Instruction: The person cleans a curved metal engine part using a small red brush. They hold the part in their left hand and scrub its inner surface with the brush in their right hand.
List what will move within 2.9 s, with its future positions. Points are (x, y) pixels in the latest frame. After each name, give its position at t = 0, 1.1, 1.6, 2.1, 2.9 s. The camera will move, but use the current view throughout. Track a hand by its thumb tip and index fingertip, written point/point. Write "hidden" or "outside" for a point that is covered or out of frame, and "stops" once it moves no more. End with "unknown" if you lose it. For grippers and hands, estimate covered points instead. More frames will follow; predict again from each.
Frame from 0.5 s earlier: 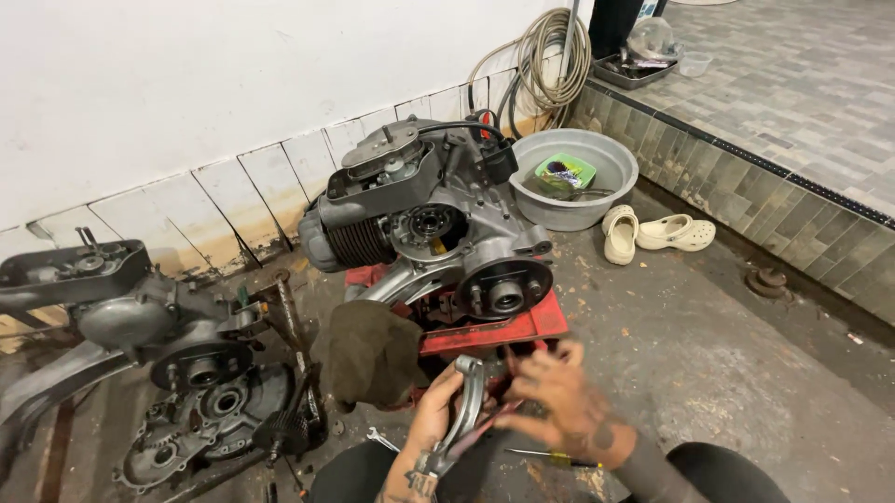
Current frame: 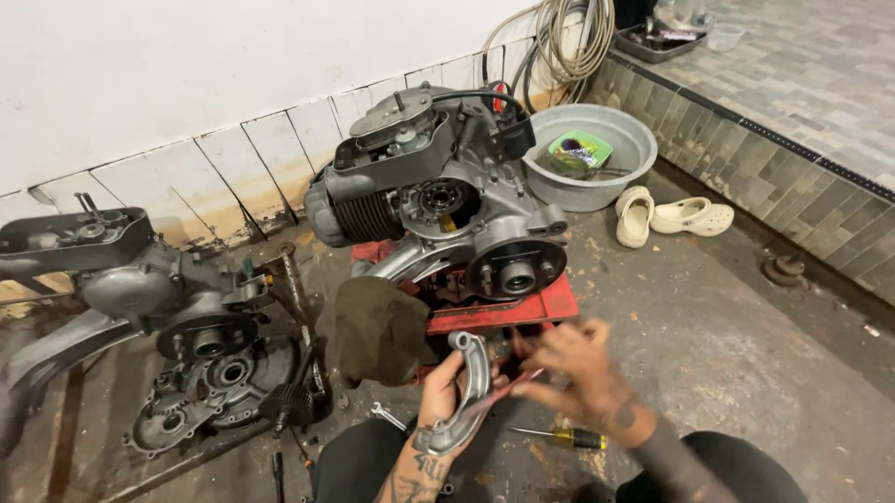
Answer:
small red brush: (503, 391) (508, 400) (514, 381) (530, 354) (498, 384)
left hand: (461, 350)/(485, 349) (477, 359)/(500, 366) (476, 357)/(496, 361) (467, 347)/(486, 341) (461, 348)/(470, 345)
right hand: (510, 396)/(526, 376) (509, 410)/(525, 389) (523, 392)/(532, 370) (536, 360)/(545, 342) (517, 380)/(527, 365)

